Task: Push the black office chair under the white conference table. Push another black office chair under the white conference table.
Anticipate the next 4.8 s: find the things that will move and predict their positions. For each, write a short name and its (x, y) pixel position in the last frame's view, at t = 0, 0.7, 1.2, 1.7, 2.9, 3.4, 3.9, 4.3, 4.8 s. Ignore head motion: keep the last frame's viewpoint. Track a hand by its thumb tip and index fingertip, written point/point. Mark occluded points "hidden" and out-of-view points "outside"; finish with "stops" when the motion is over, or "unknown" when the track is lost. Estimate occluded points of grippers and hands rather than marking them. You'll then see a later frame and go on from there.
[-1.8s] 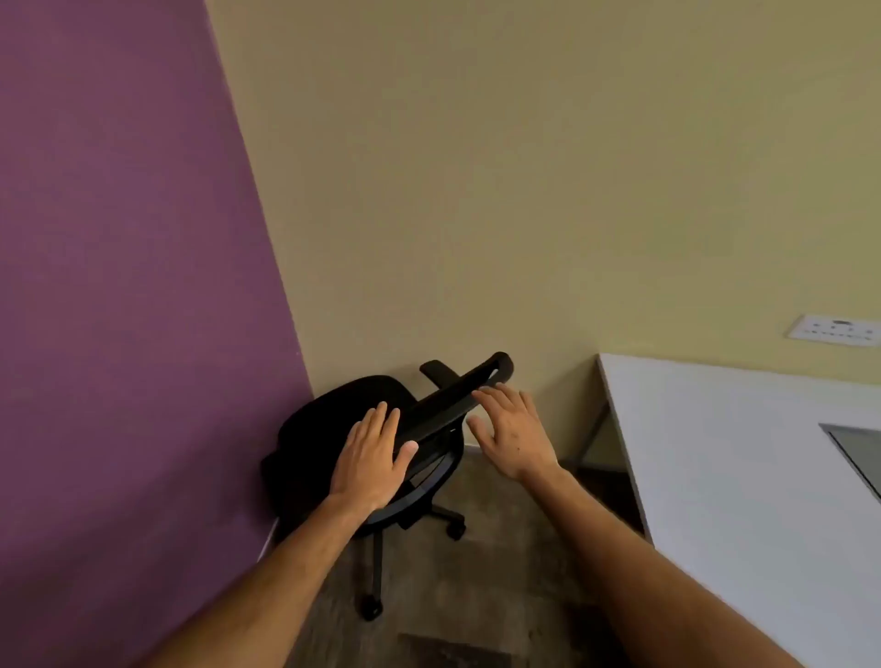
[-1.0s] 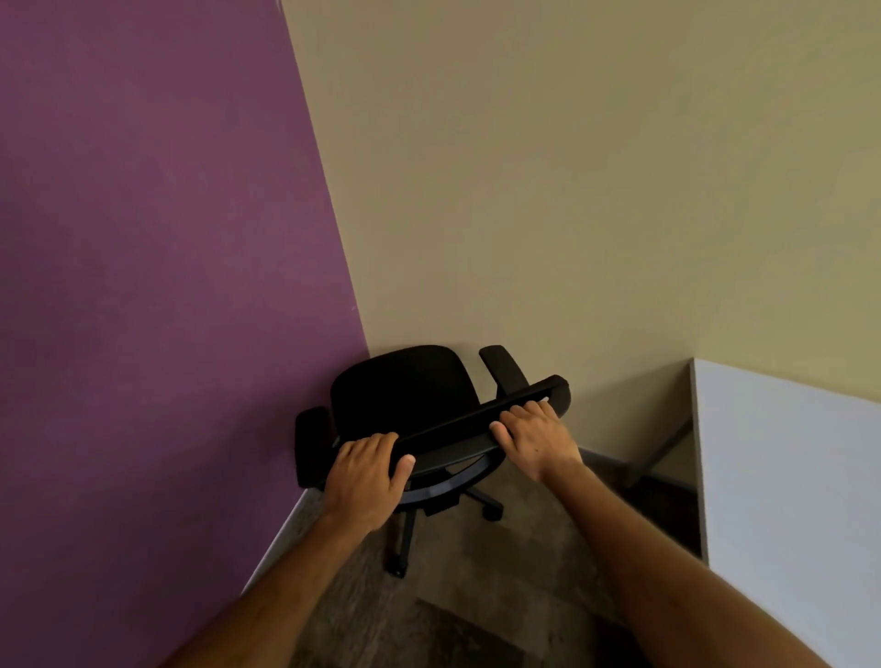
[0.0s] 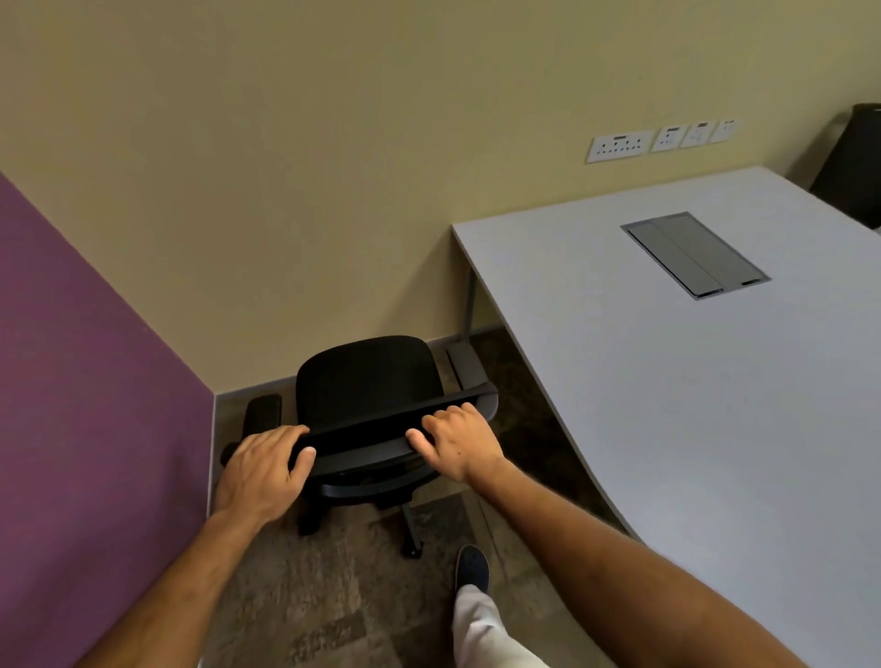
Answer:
black office chair: (372, 434) (378, 364) (395, 298) (382, 284) (457, 254) (468, 259) (487, 300) hidden hidden
left hand: (307, 446)/(303, 433) (296, 363)/(302, 355) (321, 273)/(334, 273) (320, 262)/(337, 263) (435, 221)/(449, 226) unknown
right hand: (411, 425)/(436, 444) (397, 403)/(412, 399) (367, 316)/(385, 347) (364, 321)/(375, 352) (456, 262)/(453, 297) (487, 256)/(481, 286) (499, 354)/(531, 348) outside outside

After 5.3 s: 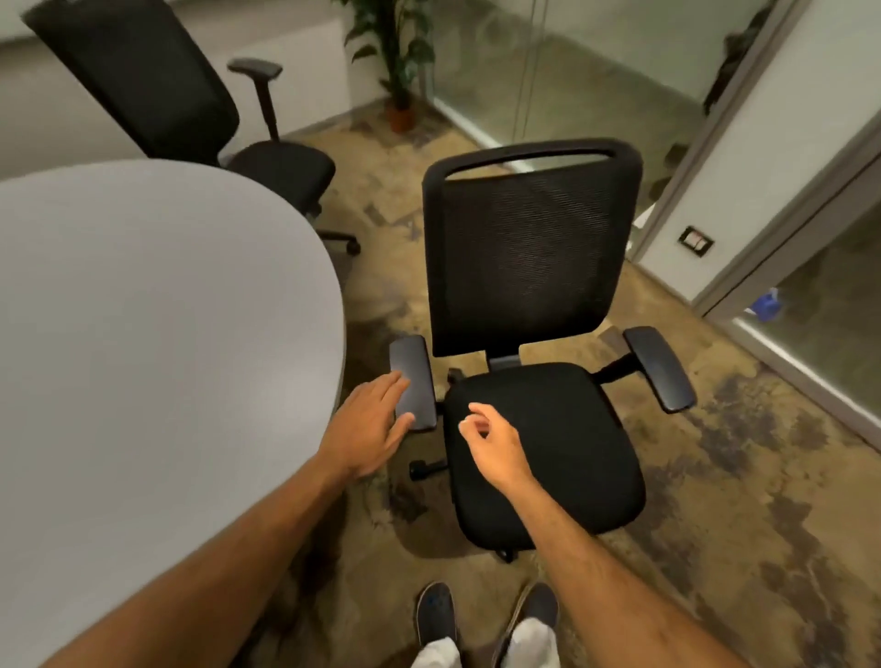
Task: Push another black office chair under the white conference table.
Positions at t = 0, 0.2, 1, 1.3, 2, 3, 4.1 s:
black office chair: (523, 358) (523, 358) (533, 358) (532, 357) (525, 339) (580, 366) (609, 372)
left hand: (414, 409)/(407, 377) (424, 387)/(418, 362) (433, 391)/(425, 369) (434, 399)/(423, 374) (457, 174)/(429, 171) (665, 208)/(650, 171) (718, 263)/(673, 257)
right hand: (462, 422)/(466, 406) (432, 382)/(427, 392) (428, 385)/(426, 411) (427, 392)/(427, 416) (646, 282)/(645, 275) (748, 260)/(782, 215) (737, 236)/(706, 221)

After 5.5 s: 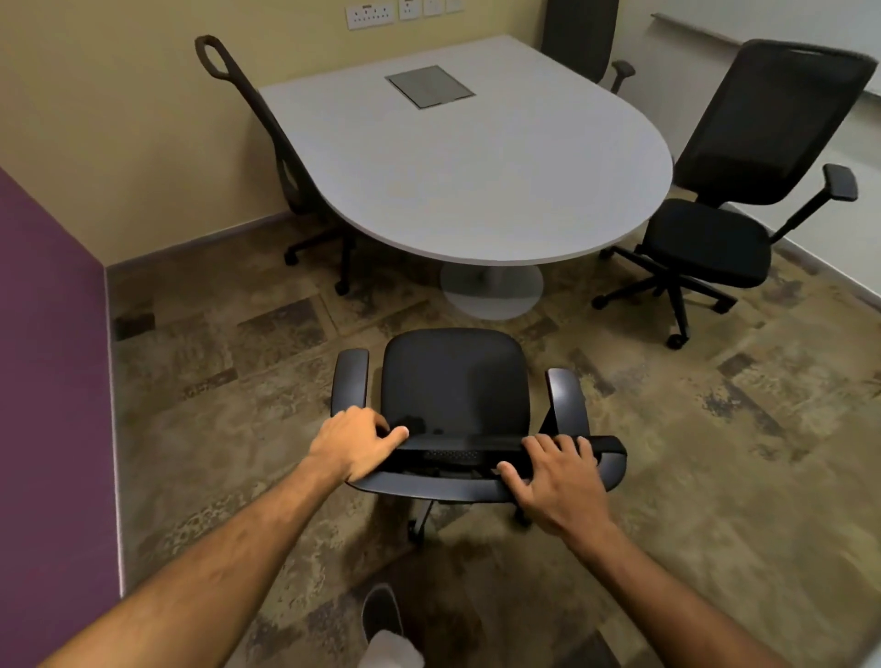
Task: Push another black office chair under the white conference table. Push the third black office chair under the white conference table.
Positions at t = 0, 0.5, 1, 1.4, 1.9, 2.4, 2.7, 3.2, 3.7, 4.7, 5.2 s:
black office chair: (461, 427) (448, 386) (434, 321) (436, 310) (434, 295) (440, 282) (433, 278) (464, 256) stops
left hand: (406, 426)/(387, 441) (388, 340)/(369, 358) (367, 259)/(356, 275) (375, 235)/(362, 252) (379, 211)/(368, 225) (392, 186)/(377, 197) (394, 181)/(386, 199) (513, 132)/(510, 124) (710, 119)/(703, 105) (877, 113)/(873, 102) (856, 168)/(850, 162)
right hand: (505, 461)/(528, 457) (472, 379)/(489, 375) (441, 295)/(457, 296) (442, 272)/(457, 273) (442, 249)/(458, 251) (452, 214)/(467, 217) (446, 202)/(461, 206) (566, 137)/(591, 126) (813, 112)/(843, 98) outside (856, 188)/(854, 200)

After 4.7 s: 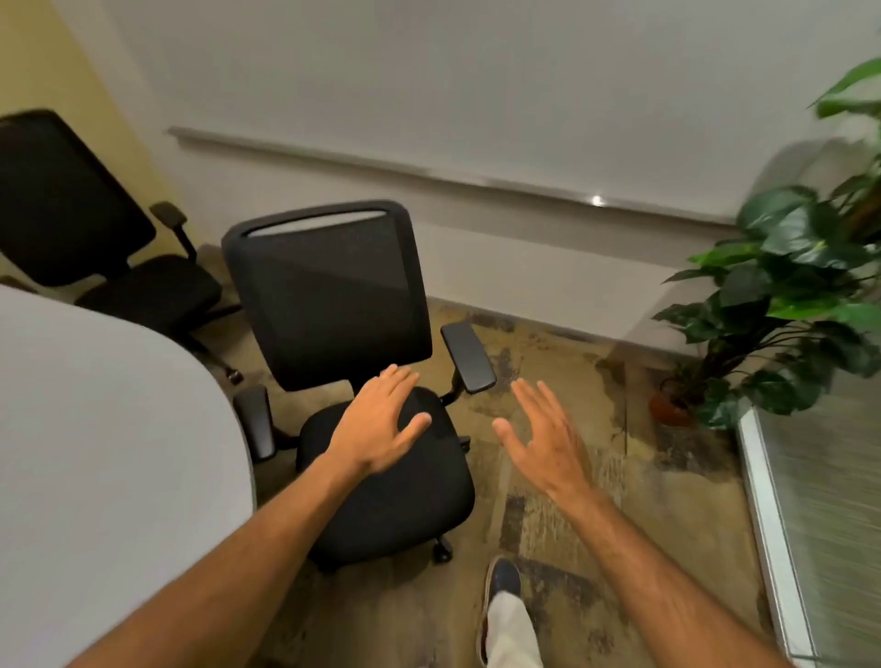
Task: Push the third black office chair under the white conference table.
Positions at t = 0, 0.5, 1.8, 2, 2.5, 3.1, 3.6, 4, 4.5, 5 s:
black office chair: (351, 379) (351, 379) (381, 373) (392, 369) (410, 345) (443, 331) (442, 365) (435, 337) (394, 344) (327, 374)
left hand: (428, 414)/(414, 372) (467, 362)/(456, 343) (479, 432)/(482, 408) (461, 413)/(458, 391) (472, 290)/(447, 269) (502, 291)/(463, 286) (481, 341)/(459, 364) (460, 333)/(461, 367) (415, 345)/(401, 378) (348, 385)/(347, 417)
right hand: (499, 422)/(516, 384) (483, 371)/(491, 373) (485, 457)/(491, 456) (511, 417)/(514, 413) (470, 236)/(459, 224) (458, 247)/(442, 257) (448, 274)/(450, 279) (435, 264)/(437, 267) (396, 275)/(397, 279) (338, 306)/(340, 307)

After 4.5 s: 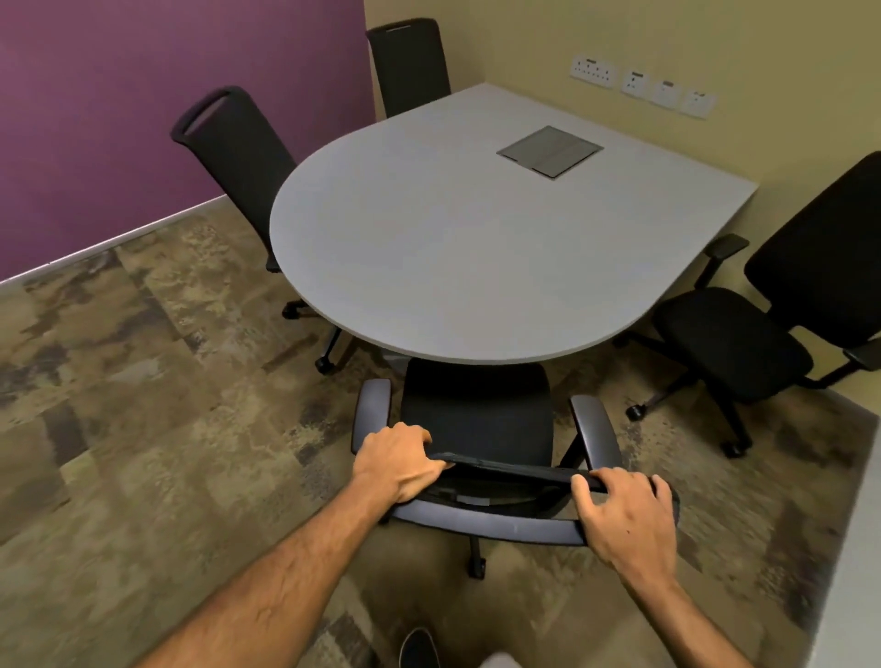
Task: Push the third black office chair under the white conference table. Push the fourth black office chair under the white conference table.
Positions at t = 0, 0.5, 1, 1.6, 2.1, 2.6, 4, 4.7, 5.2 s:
black office chair: (489, 455) (478, 401) (483, 383) (489, 366) (476, 372) (486, 386) stops
black office chair: (771, 310) (771, 310) (771, 310) (771, 310) (771, 310) (771, 310) (771, 310) (771, 310) outside
left hand: (449, 453)/(430, 434) (435, 374)/(417, 376) (435, 320)/(418, 330) (453, 291)/(437, 299) (465, 286)/(449, 296) (556, 200)/(540, 185) (865, 154)/(847, 141) (873, 164)/(862, 153) outside
right hand: (581, 480)/(589, 491) (547, 395)/(559, 407) (532, 329)/(544, 341) (545, 289)/(553, 307) (538, 284)/(548, 299) (590, 205)/(600, 194) outside outside outside

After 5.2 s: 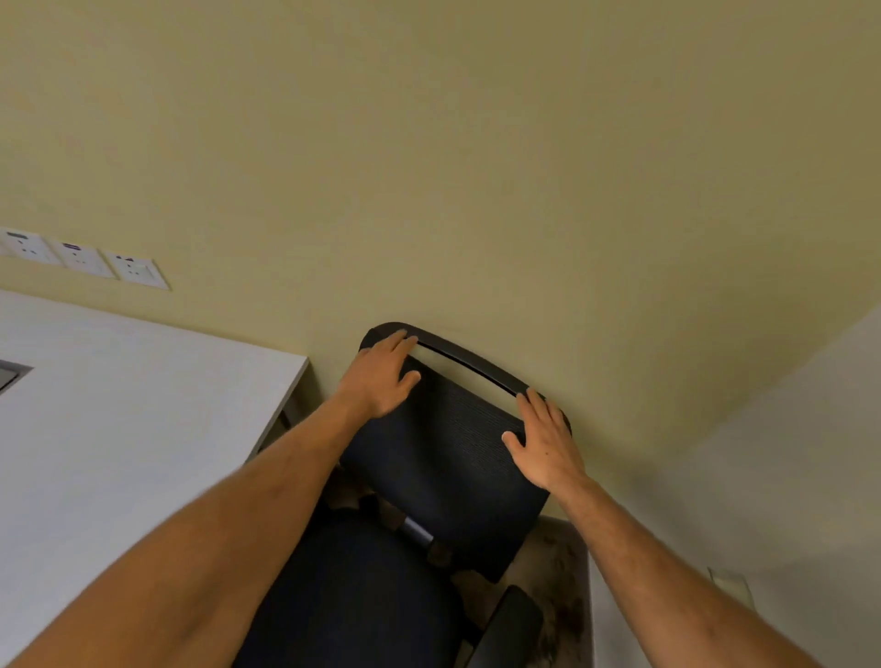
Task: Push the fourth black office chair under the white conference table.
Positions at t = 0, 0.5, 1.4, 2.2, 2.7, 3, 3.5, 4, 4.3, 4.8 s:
black office chair: (413, 516) (422, 521) (438, 608) (367, 635) outside outside outside outside outside (269, 648)
left hand: (415, 374)/(411, 336) (442, 362)/(441, 333) (556, 603)/(585, 551) outside outside outside outside outside outside outside
right hand: (506, 432)/(523, 393) (503, 426)/(523, 385) outside outside outside outside outside outside outside (307, 607)/(309, 573)

